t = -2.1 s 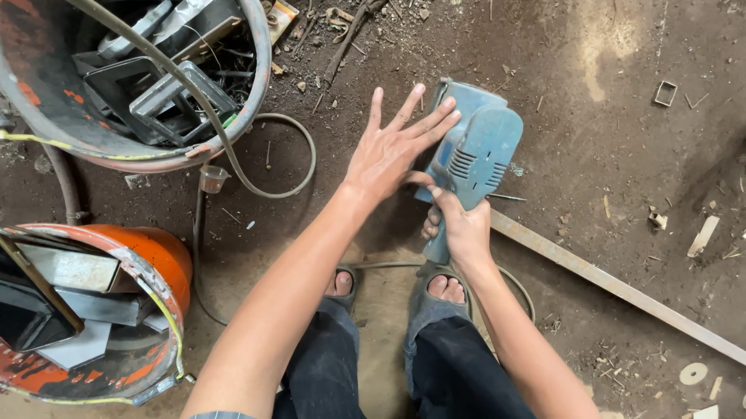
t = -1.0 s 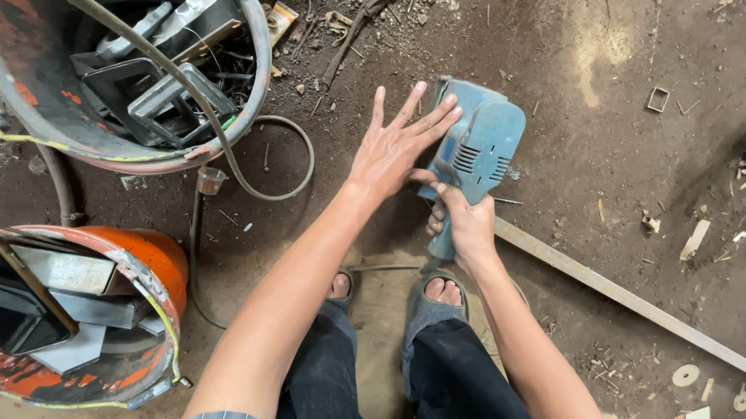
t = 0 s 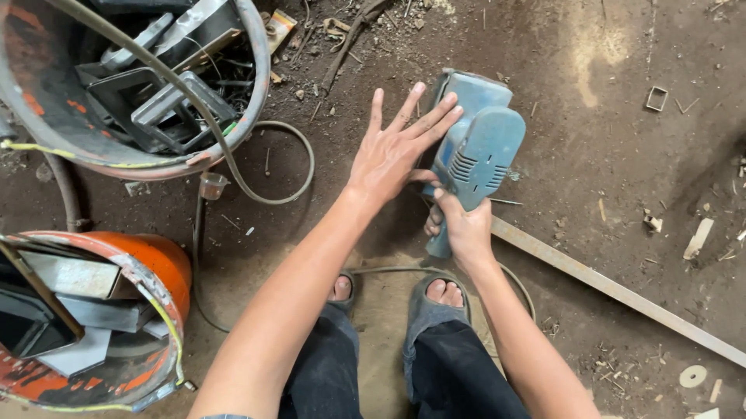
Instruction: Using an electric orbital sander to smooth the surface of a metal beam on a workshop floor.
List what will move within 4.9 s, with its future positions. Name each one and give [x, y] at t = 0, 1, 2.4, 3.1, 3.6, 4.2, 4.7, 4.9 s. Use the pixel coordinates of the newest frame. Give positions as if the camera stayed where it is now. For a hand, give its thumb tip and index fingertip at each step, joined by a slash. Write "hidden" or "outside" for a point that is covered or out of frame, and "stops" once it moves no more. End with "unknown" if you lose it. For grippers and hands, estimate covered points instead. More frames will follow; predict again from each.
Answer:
blue electric orbital sander: [470, 156] [466, 155] [466, 210] [445, 193] [453, 192] [455, 186] [448, 181] [443, 177]
left hand: [433, 186]/[459, 109] [430, 187]/[455, 111] [357, 194]/[369, 181] [352, 214]/[378, 177] [371, 215]/[385, 189] [414, 246]/[434, 220] [413, 236]/[429, 218] [413, 237]/[428, 218]
right hand: [432, 189]/[432, 202] [431, 192]/[438, 200] [435, 238]/[439, 237] [423, 209]/[426, 226] [431, 202]/[432, 225] [428, 203]/[428, 223] [422, 201]/[423, 222] [419, 200]/[423, 221]

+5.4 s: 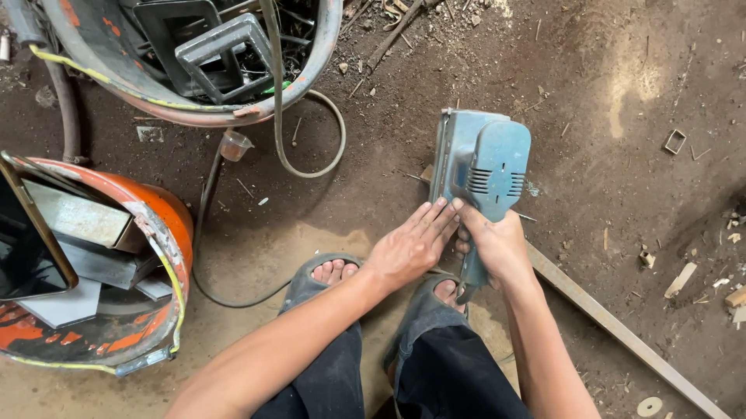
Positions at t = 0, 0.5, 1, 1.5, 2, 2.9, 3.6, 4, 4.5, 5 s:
blue electric orbital sander: [480, 175] [474, 173] [493, 196] [496, 187] [489, 180] [518, 207] [512, 198] [506, 192] [499, 187] [487, 184]
left hand: [439, 236]/[460, 217] [436, 239]/[456, 218] [447, 253]/[470, 232] [450, 247]/[472, 224] [448, 241]/[469, 220] [462, 258]/[483, 239] [465, 254]/[484, 234] [461, 250]/[480, 231] [453, 246]/[472, 225] [446, 243]/[463, 221]
right hand: [455, 199]/[456, 217] [453, 199]/[458, 218] [477, 210]/[475, 236] [472, 202]/[476, 227] [465, 197]/[472, 223] [498, 221]/[496, 243] [491, 210]/[492, 234] [485, 210]/[488, 234] [476, 204]/[480, 226] [465, 200]/[470, 224]

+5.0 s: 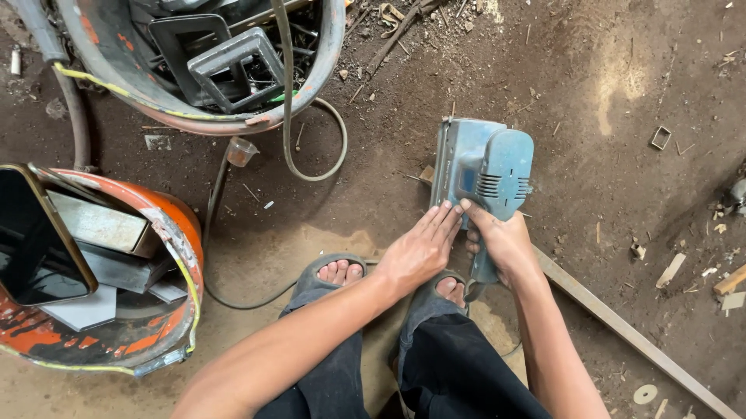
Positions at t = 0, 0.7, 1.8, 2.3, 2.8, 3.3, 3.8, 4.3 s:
blue electric orbital sander: [483, 183] [531, 203] [519, 167] [516, 167] [513, 166] [511, 166] [507, 166] [485, 176]
left hand: [445, 240]/[460, 219] [444, 273]/[446, 261] [444, 274]/[437, 237] [453, 261]/[447, 233] [449, 261]/[443, 236] [448, 262]/[442, 237] [453, 264]/[444, 239] [453, 276]/[435, 255]
right hand: [462, 199]/[467, 221] [520, 206]/[510, 232] [490, 177]/[474, 199] [486, 176]/[470, 200] [482, 178]/[466, 201] [480, 177]/[466, 201] [479, 180]/[466, 203] [461, 188]/[455, 211]

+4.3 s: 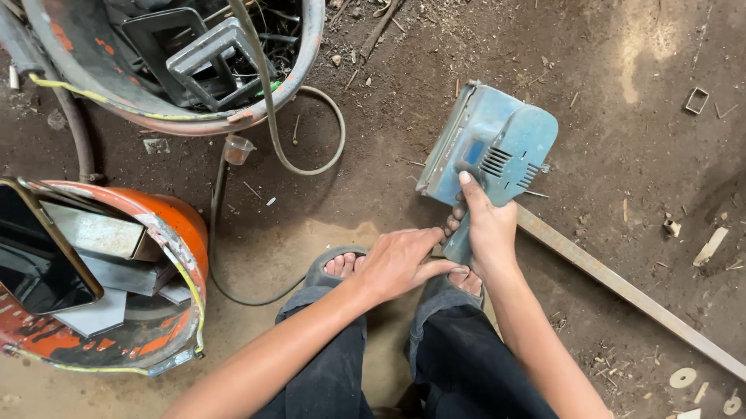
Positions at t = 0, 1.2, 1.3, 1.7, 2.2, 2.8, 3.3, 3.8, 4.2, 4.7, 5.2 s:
blue electric orbital sander: [487, 161] [524, 205] [522, 203] [505, 187] [493, 180] [487, 179] [484, 175] [482, 178] [477, 178] [477, 174] [484, 174]
left hand: [457, 269]/[439, 247] [480, 292]/[467, 268] [482, 292]/[468, 268] [476, 294]/[471, 270] [431, 231]/[434, 220] [398, 196]/[403, 182] [391, 190]/[394, 176] [395, 195]/[400, 179] [443, 211]/[446, 137] [458, 213]/[462, 119] [462, 212]/[464, 119]
right hand: [462, 176]/[457, 200] [504, 216]/[517, 210] [501, 218]/[518, 209] [490, 205]/[513, 196] [480, 203]/[507, 186] [479, 211]/[501, 181] [485, 209]/[506, 174] [486, 211]/[505, 169] [478, 211]/[492, 169] [472, 207]/[487, 168] [476, 204]/[500, 159]

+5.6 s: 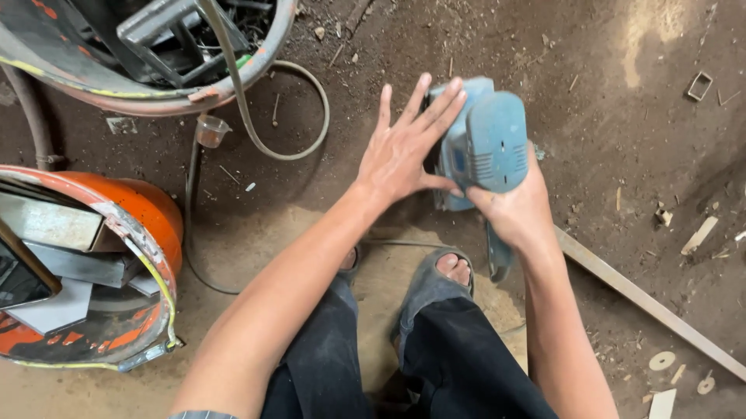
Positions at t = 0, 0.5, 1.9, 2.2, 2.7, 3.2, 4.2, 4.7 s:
blue electric orbital sander: [480, 156] [477, 161] [476, 164] [479, 164] [493, 161] [500, 179] [509, 180] [512, 180]
left hand: [456, 198]/[462, 96] [452, 202]/[461, 100] [449, 202]/[465, 101] [451, 200]/[471, 101] [460, 199]/[479, 97] [387, 174]/[390, 151] [410, 192]/[450, 146] [418, 168]/[397, 171]
right hand: [469, 192]/[499, 140] [465, 196]/[498, 146] [463, 194]/[498, 146] [464, 195]/[501, 144] [484, 194]/[505, 153] [491, 209]/[512, 186] [497, 207]/[520, 182] [500, 207]/[522, 182]

